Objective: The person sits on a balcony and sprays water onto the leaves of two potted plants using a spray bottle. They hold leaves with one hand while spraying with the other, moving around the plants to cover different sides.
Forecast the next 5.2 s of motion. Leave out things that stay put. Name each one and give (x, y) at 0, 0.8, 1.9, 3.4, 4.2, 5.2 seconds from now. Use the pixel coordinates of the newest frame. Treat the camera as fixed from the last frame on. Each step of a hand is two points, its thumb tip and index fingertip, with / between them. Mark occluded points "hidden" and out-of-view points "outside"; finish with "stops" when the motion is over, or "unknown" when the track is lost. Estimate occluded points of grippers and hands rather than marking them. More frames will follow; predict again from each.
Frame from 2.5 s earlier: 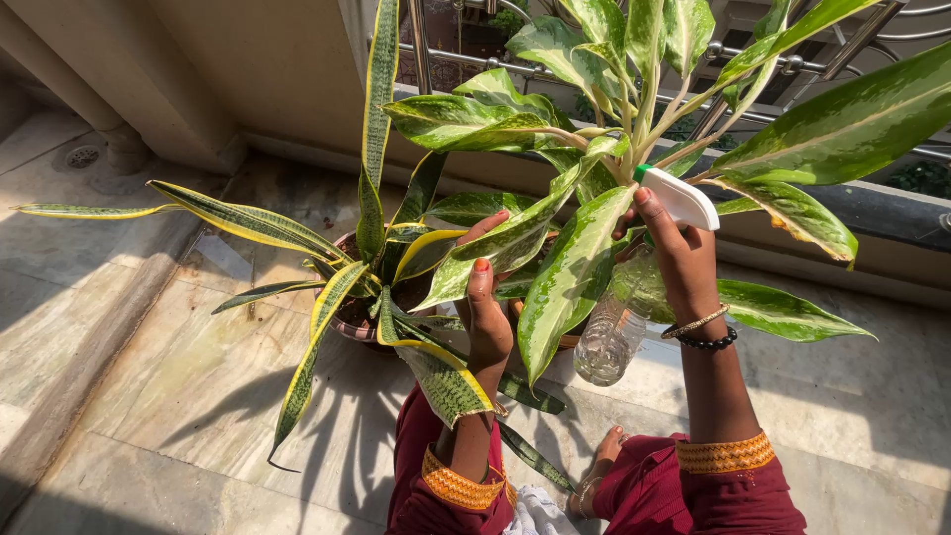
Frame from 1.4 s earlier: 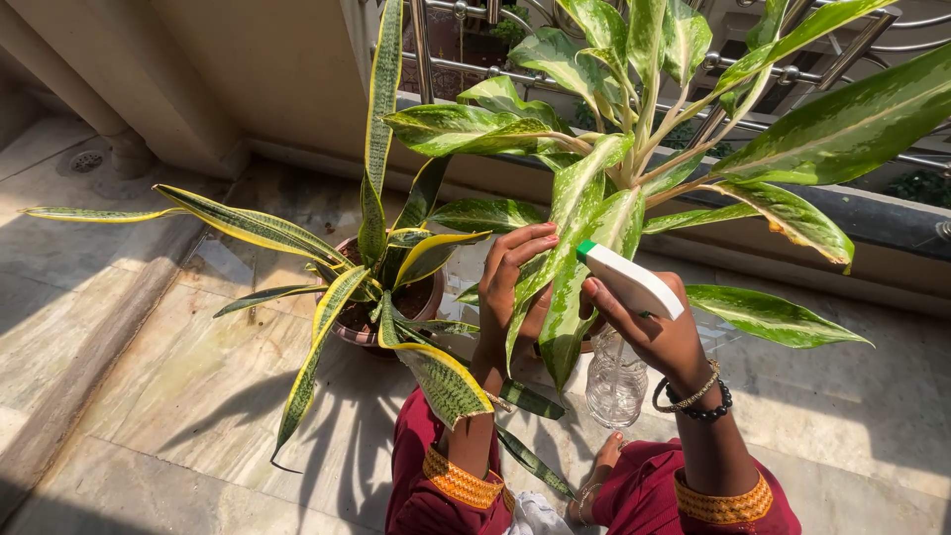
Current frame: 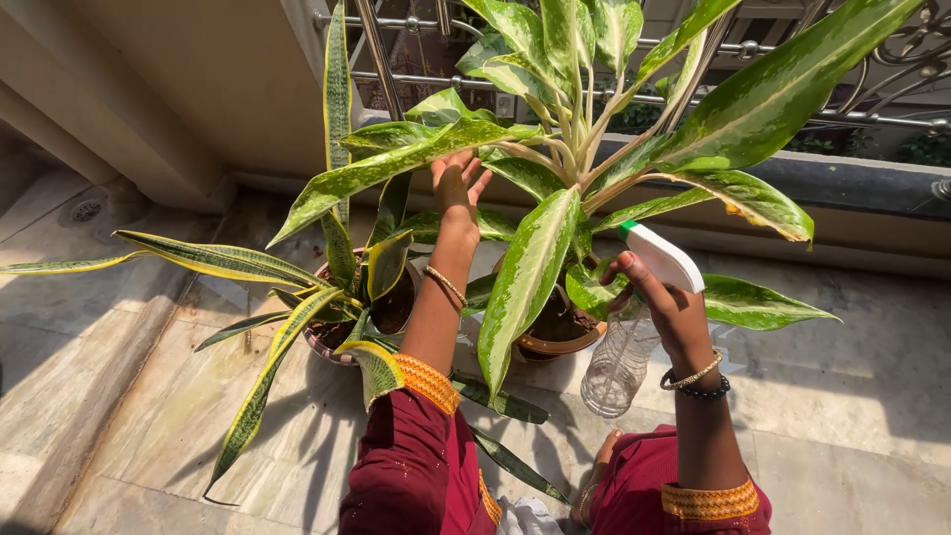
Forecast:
clear spray bottle with white trigger head: (632, 324) (602, 279) (606, 285) (561, 319) (571, 315) (567, 328)
left hand: (463, 159)/(460, 153) (392, 161)/(412, 143) (397, 169)/(403, 157) (465, 301)/(468, 278) (474, 316)/(476, 284) (436, 313)/(449, 284)
right hand: (629, 260)/(616, 262) (587, 208)/(588, 204) (599, 223)/(592, 224) (520, 261)/(532, 262) (531, 250)/(549, 249) (519, 272)/(538, 276)

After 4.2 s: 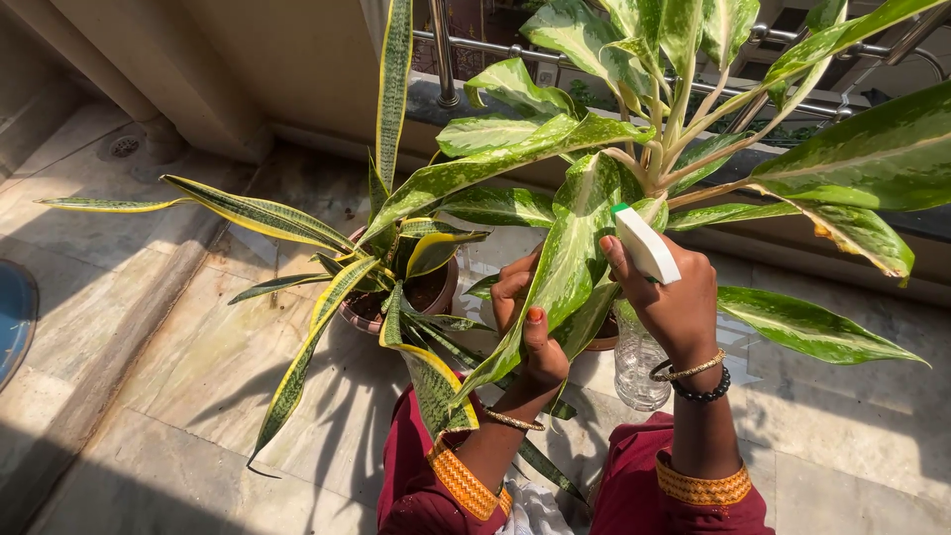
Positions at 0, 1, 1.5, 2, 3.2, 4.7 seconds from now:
clear spray bottle with white trigger head: (640, 315) (636, 329) (639, 332) (637, 341) (606, 332) (624, 403)
left hand: (537, 308)/(536, 271) (485, 296)/(496, 265) (500, 295)/(501, 269) (487, 291)/(508, 257) (454, 276)/(475, 241) (497, 342)/(486, 286)
right hand: (605, 241)/(621, 240) (589, 263)/(605, 269) (593, 266)/(605, 272) (586, 285)/(598, 279) (555, 274)/(565, 274) (575, 313)/(582, 307)

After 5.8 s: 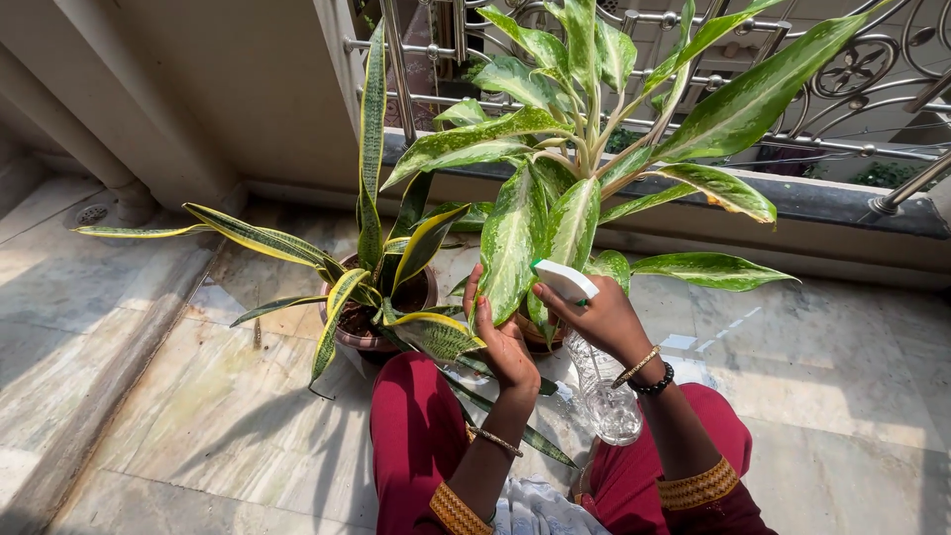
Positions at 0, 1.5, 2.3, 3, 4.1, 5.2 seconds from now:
clear spray bottle with white trigger head: (596, 358) (598, 366) (585, 370) (577, 328) (608, 318) (591, 341)
left hand: (477, 300)/(475, 267) (469, 300)/(474, 264) (471, 300)/(471, 265) (472, 302)/(477, 265) (564, 268)/(525, 215) (427, 244)/(411, 248)
right hand: (539, 294)/(544, 296) (542, 306)/(551, 309) (523, 319)/(530, 326) (531, 265)/(533, 271) (594, 254)/(586, 247) (568, 287)/(562, 280)

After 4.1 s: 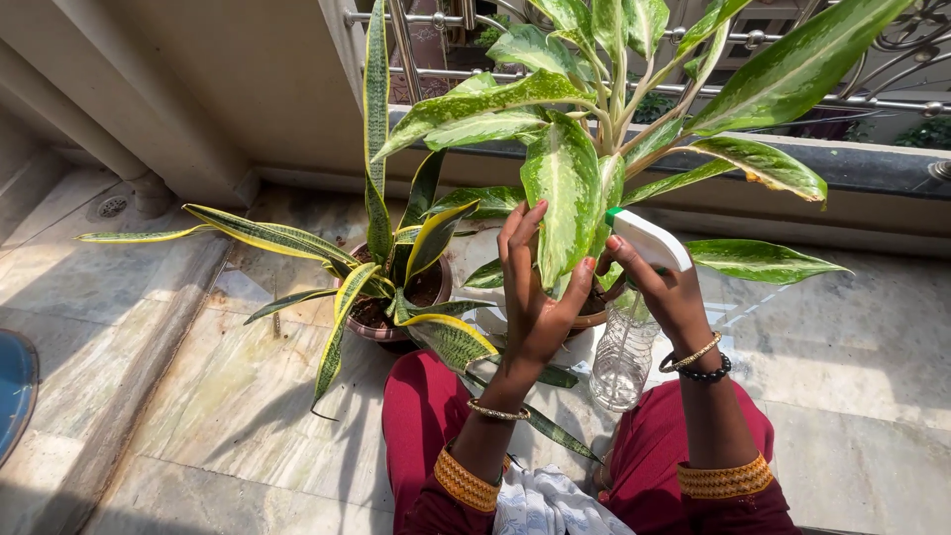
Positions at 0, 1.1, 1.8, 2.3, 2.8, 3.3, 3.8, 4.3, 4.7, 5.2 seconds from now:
clear spray bottle with white trigger head: (632, 315) (613, 338) (551, 361) (582, 360) (598, 336) (587, 297) (586, 274) (589, 283) (583, 323) (576, 368)
left hand: (583, 264)/(539, 207) (435, 239)/(418, 243) (444, 281)/(425, 224) (477, 264)/(483, 209) (444, 284)/(443, 235) (446, 297)/(446, 251) (446, 300)/(446, 254) (445, 301)/(447, 253) (449, 301)/(451, 254) (458, 297)/(464, 250)
right hand: (617, 246)/(607, 238) (588, 282)/(582, 272) (500, 323)/(500, 318) (540, 315)/(539, 315) (563, 277)/(559, 282) (559, 222)/(555, 215) (567, 192)/(563, 189) (565, 213)/(560, 205) (549, 267)/(538, 245) (520, 333)/(512, 308)

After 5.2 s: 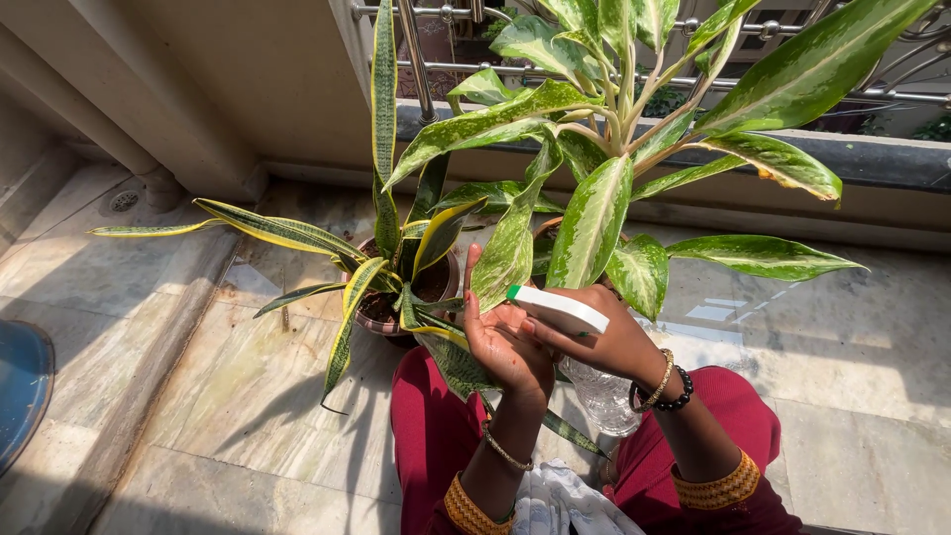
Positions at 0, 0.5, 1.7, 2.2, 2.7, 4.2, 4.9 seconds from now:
clear spray bottle with white trigger head: (587, 367) (605, 343) (603, 305) (635, 302) (645, 304) (629, 302) (640, 291)
left hand: (467, 295)/(474, 247) (466, 293)/(477, 247) (471, 295)/(472, 266) (454, 288)/(460, 262) (466, 231)/(466, 225) (469, 137)/(431, 135) (481, 182)/(422, 207)
right hand: (530, 332)/(522, 306) (558, 293)/(560, 303) (573, 244)/(562, 239) (618, 240)/(607, 234) (631, 245)/(619, 231) (599, 256)/(597, 255) (627, 243)/(619, 238)

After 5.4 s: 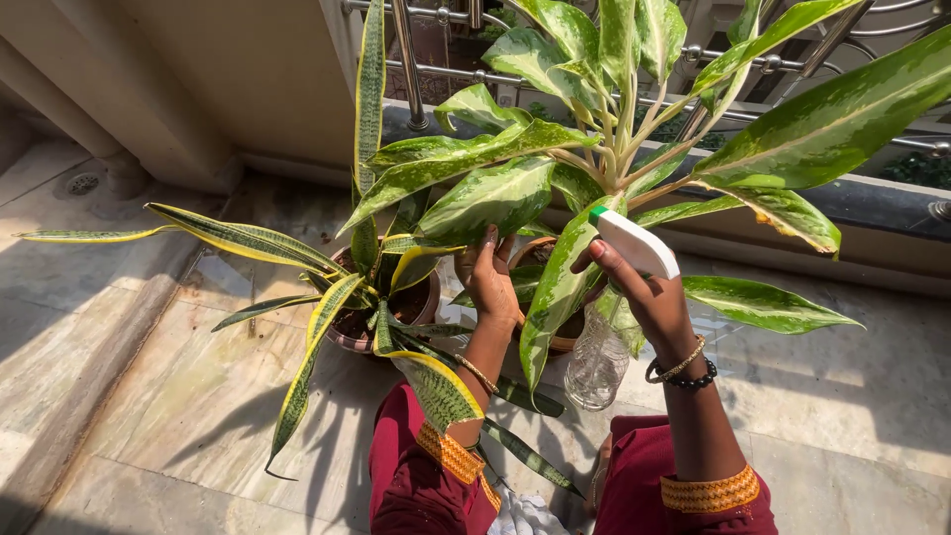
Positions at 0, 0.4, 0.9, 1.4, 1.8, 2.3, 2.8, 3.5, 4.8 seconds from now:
clear spray bottle with white trigger head: (611, 312) (593, 286) (592, 288) (583, 300) (571, 315) (578, 326) (577, 329) (564, 338) (607, 309)
left hand: (491, 235)/(475, 220) (501, 244)/(489, 230) (508, 246)/(507, 240) (497, 248)/(491, 229) (481, 248)/(490, 243) (469, 246)/(476, 232) (465, 239)/(477, 225) (453, 244)/(455, 228) (512, 266)/(505, 208)
right hand: (600, 252)/(590, 234) (571, 210)/(572, 201) (570, 210)/(571, 211) (554, 229)/(553, 231) (529, 253)/(530, 260) (529, 258)/(531, 267) (524, 265)/(528, 270) (508, 283)/(511, 273) (587, 236)/(579, 242)

